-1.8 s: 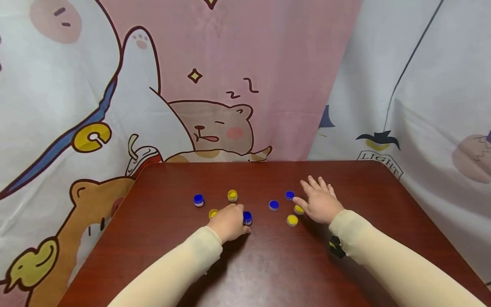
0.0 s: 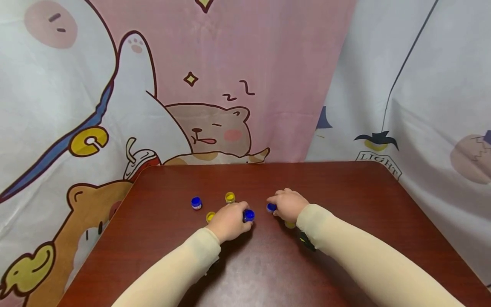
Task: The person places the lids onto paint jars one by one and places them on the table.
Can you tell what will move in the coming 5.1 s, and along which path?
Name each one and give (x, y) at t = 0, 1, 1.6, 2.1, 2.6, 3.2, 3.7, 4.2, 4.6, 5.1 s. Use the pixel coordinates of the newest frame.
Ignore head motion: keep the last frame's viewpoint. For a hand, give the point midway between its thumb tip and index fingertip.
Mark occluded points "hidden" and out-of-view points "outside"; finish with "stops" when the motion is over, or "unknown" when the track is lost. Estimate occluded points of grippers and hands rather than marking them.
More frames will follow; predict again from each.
blue jar lid: (272, 207) (270, 206) (264, 208) (262, 211) (260, 213) stops
right hand: (273, 209) (272, 208) (266, 209) (263, 213) (262, 216) stops

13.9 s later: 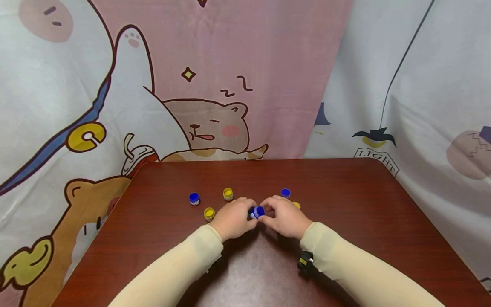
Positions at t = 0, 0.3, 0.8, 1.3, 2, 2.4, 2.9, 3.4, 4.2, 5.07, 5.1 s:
small blue paint jar: (253, 214) (253, 214) (253, 214) (253, 214) (253, 213) (254, 214) (254, 214) (254, 214) (255, 215) (240, 208) (239, 208)
blue jar lid: (259, 211) (259, 211) (259, 211) (258, 211) (260, 212) (260, 211) (261, 211) (260, 212) (261, 212) (244, 205) (241, 205)
left hand: (259, 217) (259, 217) (259, 216) (259, 216) (260, 216) (260, 216) (260, 216) (260, 217) (261, 218) (245, 213) (243, 212)
right hand: (262, 216) (261, 215) (262, 215) (262, 215) (262, 216) (263, 216) (263, 215) (263, 216) (263, 217) (283, 196) (284, 196)

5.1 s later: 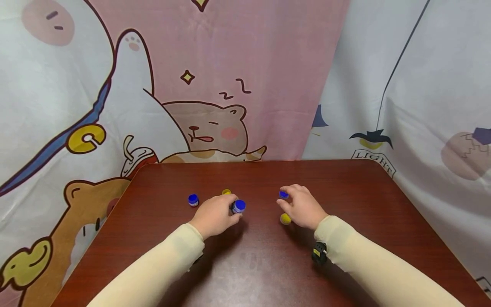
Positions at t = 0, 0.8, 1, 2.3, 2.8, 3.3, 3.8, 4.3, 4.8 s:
small blue paint jar: (237, 209) (194, 207) (184, 210) (184, 217) stops
blue jar lid: (239, 206) (194, 203) (185, 207) (184, 214) stops
left hand: (241, 213) (199, 210) (188, 213) (186, 219) (189, 207) (190, 195) (194, 196) (197, 199) (198, 202)
right hand: (282, 196) (303, 190) (306, 189) (308, 189) unknown

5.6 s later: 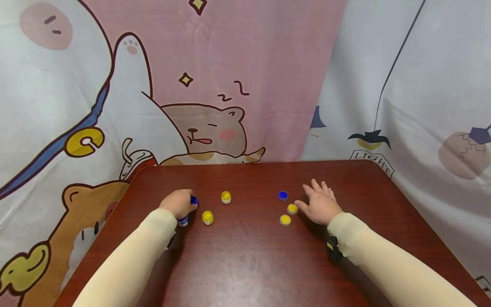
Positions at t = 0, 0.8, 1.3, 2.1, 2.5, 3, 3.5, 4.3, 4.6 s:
small blue paint jar: (194, 202) (195, 202) (195, 203) (195, 203) (194, 203) (194, 203) (195, 198) (208, 192) (214, 193)
blue jar lid: (283, 195) (283, 195) (282, 196) (281, 196) (281, 196) (281, 196) (284, 191) (275, 189) (270, 192)
left hand: (196, 204) (197, 204) (197, 205) (197, 205) (197, 205) (197, 205) (198, 200) (213, 196) (219, 197)
right hand: (303, 195) (286, 195) (286, 199) (288, 200) (287, 200) (287, 201) (286, 193) (277, 193) (272, 195)

